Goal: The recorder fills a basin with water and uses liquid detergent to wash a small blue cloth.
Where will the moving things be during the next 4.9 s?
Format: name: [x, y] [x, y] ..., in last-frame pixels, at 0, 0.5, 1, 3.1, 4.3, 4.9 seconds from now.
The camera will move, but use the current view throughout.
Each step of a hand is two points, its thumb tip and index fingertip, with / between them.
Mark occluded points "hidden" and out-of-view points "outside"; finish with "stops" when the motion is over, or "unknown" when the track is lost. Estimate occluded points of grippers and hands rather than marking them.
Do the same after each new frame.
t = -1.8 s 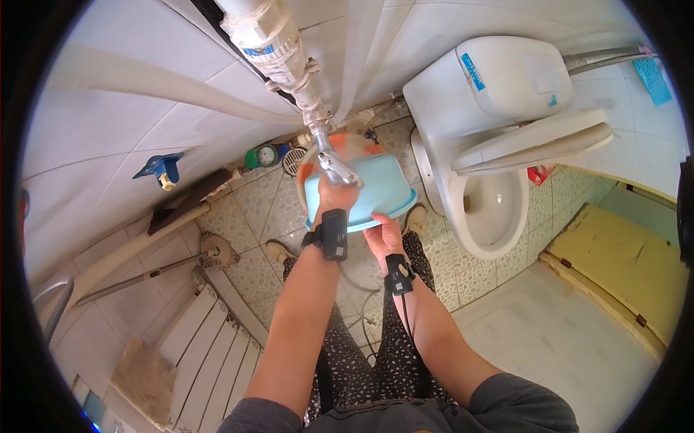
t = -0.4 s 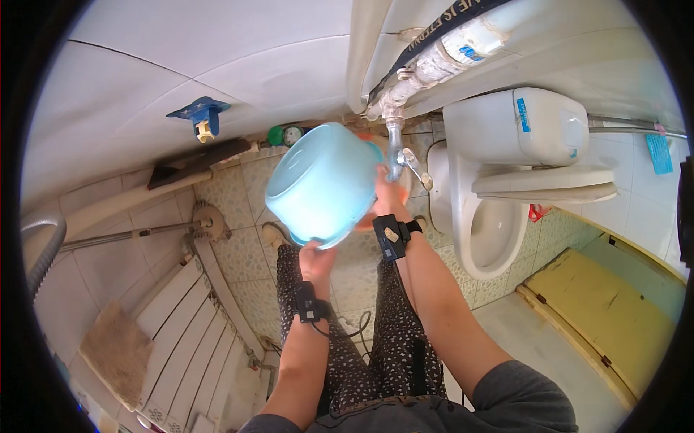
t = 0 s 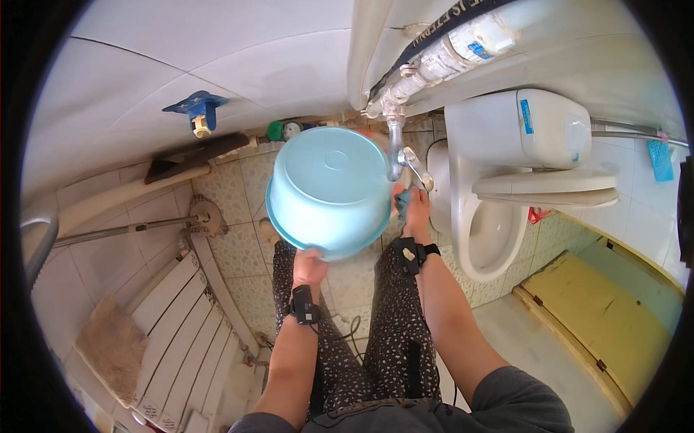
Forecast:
light blue plastic basin: [330, 192] [354, 193] [360, 196] [325, 216] [295, 214] [249, 229]
small blue-grey cloth: [402, 201] [412, 205] [409, 226] [378, 254] [369, 223] [339, 219]
left hand: [322, 255]/[315, 225] [338, 243]/[341, 220] [360, 244]/[366, 233] [296, 281]/[290, 275] [288, 311]/[280, 301] [280, 344]/[279, 344]
right hand: [413, 190]/[408, 193] [427, 201]/[426, 200] [412, 211]/[411, 206] [373, 236]/[371, 221] [370, 204]/[361, 199] [345, 201]/[333, 197]

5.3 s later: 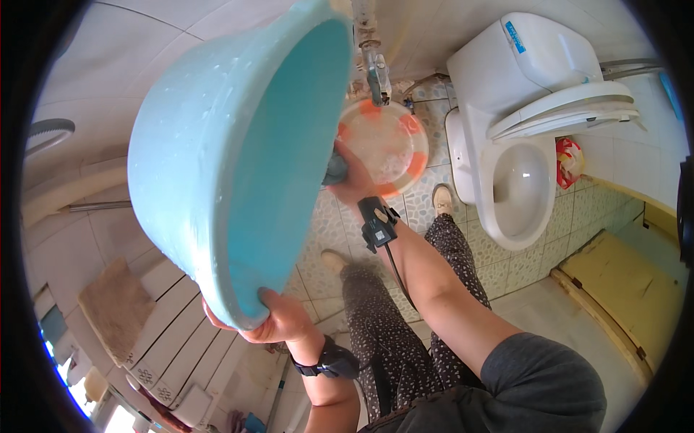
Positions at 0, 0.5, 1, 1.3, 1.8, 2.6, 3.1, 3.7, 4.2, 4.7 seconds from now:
light blue plastic basin: [241, 162] [206, 155] [77, 271] hidden hidden hidden hidden hidden [106, 173] [157, 270]
small blue-grey cloth: [335, 168] [344, 165] [357, 156] [385, 149] [421, 51] [348, 60] [315, 101] [343, 109] [383, 155] [427, 261]
left hand: [256, 294]/[256, 296] [237, 325]/[222, 330] [185, 395]/[160, 397] unknown
right hand: [340, 143]/[327, 140] [331, 154]/[330, 141] [364, 129]/[361, 124] [416, 110]/[406, 105] [463, 35]/[442, 17] [378, 31]/[367, 26] [370, 29]/[350, 49] [373, 38]/[365, 73] [394, 92]/[366, 90] [477, 212]/[435, 175]

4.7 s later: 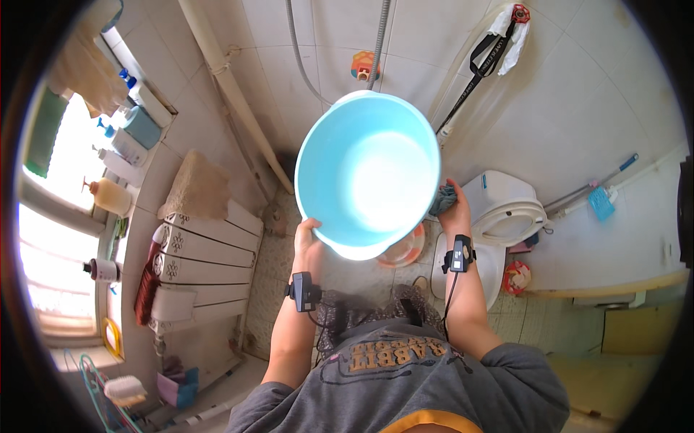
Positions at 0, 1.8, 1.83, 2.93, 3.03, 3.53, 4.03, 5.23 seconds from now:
light blue plastic basin: [368, 175] [575, 361] [578, 361] [636, 283] [638, 278] [639, 261] [632, 248] [631, 250]
small blue-grey cloth: [442, 199] [527, 412] [530, 411] [606, 353] [612, 348] [626, 314] [630, 299] [630, 309]
left hand: [320, 224]/[319, 208] [557, 351]/[557, 346] [562, 352]/[562, 347] [632, 286]/[628, 282] [635, 281]/[631, 278] [634, 271]/[630, 261] [624, 261]/[621, 254] [631, 307]/[631, 304]
right hand: [452, 185]/[447, 182] [527, 416]/[529, 414] [531, 417]/[533, 415] [609, 354]/[609, 352] [614, 350]/[615, 347] [629, 313]/[629, 311] [633, 296]/[632, 293] [633, 306]/[631, 304]

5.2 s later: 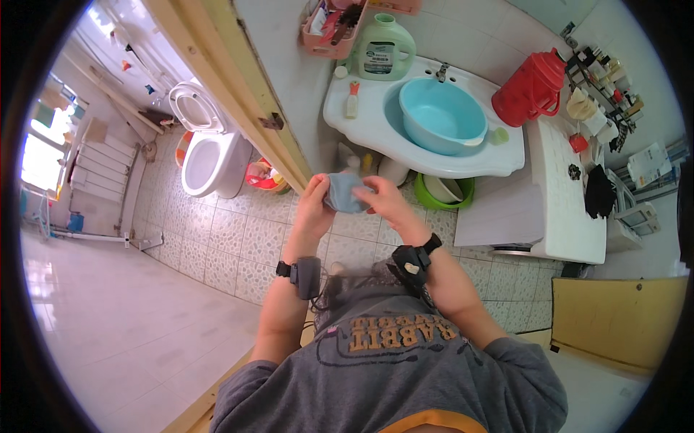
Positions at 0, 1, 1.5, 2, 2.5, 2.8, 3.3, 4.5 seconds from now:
small blue-grey cloth: [346, 192] [224, 218] [242, 231] [268, 210] [287, 198] [290, 200] [287, 213] [301, 205]
left hand: [325, 178]/[332, 175] [205, 240]/[211, 235] [224, 247]/[218, 227] [248, 240]/[251, 223] [281, 230]/[286, 221] [245, 220]/[251, 200] [257, 196]/[275, 178] [272, 199]/[284, 181]
right hand: [361, 187]/[358, 184] [215, 193]/[214, 181] [258, 194]/[250, 185] [276, 170]/[266, 156] [277, 172]/[264, 146] [337, 175]/[322, 160] [301, 193]/[307, 197] [324, 168]/[329, 172]

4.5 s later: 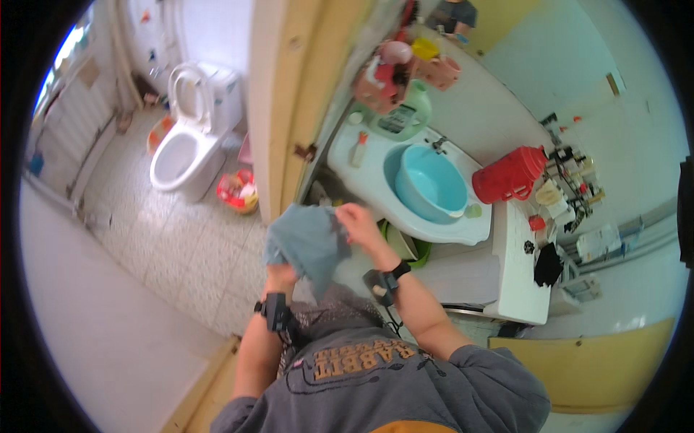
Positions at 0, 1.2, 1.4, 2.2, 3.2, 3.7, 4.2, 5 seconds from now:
small blue-grey cloth: [307, 244] [312, 217] [323, 216] [313, 237] [305, 244] [304, 242] [306, 237] [292, 231]
pale green detergent bottle: [402, 114] [402, 120] [416, 124] [401, 236] [383, 241] [383, 236] [384, 232] [382, 205]
left hand: [280, 230]/[296, 215] [279, 223]/[287, 202] [297, 217]/[304, 193] [283, 240]/[302, 217] [281, 246]/[296, 223] [282, 239]/[295, 215] [284, 234]/[299, 210] [267, 220]/[276, 227]
right hand: [337, 212]/[338, 216] [404, 136]/[407, 131] [421, 143]/[425, 136] [425, 245]/[434, 231] [400, 244]/[414, 225] unknown

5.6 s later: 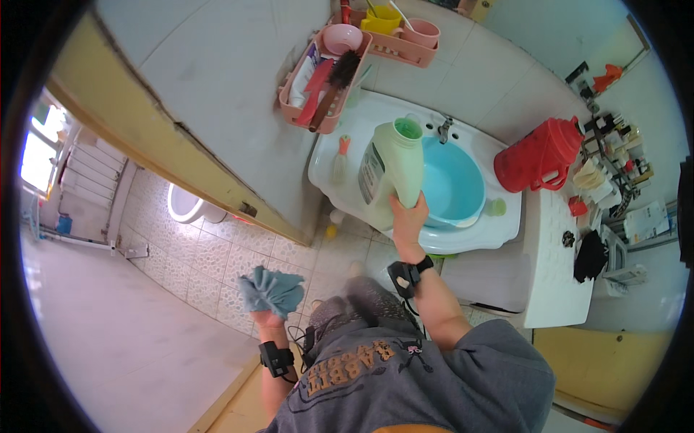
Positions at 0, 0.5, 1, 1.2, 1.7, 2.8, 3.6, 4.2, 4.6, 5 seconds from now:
small blue-grey cloth: [271, 291] [332, 261] [342, 242] [341, 243] [354, 237] [371, 235] [374, 231] [373, 233] [364, 261] [329, 317]
pale green detergent bottle: [390, 171] [376, 166] [369, 167] [369, 167] [369, 167] [368, 169] [370, 169] [374, 167] [361, 188] [309, 266]
pale green bottle cap: [496, 207] [496, 207] [496, 207] [491, 207] [463, 159] [381, 132] [381, 133] [395, 126] [370, 136] [321, 226]
left hand: [242, 275]/[257, 287] [312, 235]/[320, 248] [331, 216]/[339, 222] [330, 217]/[346, 214] [341, 212]/[351, 222] [363, 210]/[371, 227] [369, 209]/[381, 212] [363, 209]/[378, 212] [355, 241]/[367, 248] [323, 299]/[329, 298]
right hand: [394, 195]/[403, 190] [366, 195]/[380, 190] [502, 213]/[512, 206] [492, 219]/[495, 201] [472, 157]/[464, 146] [378, 130]/[382, 111] [391, 138]/[375, 125] [402, 183]/[404, 172] [368, 219]/[368, 211] [328, 284]/[326, 280]

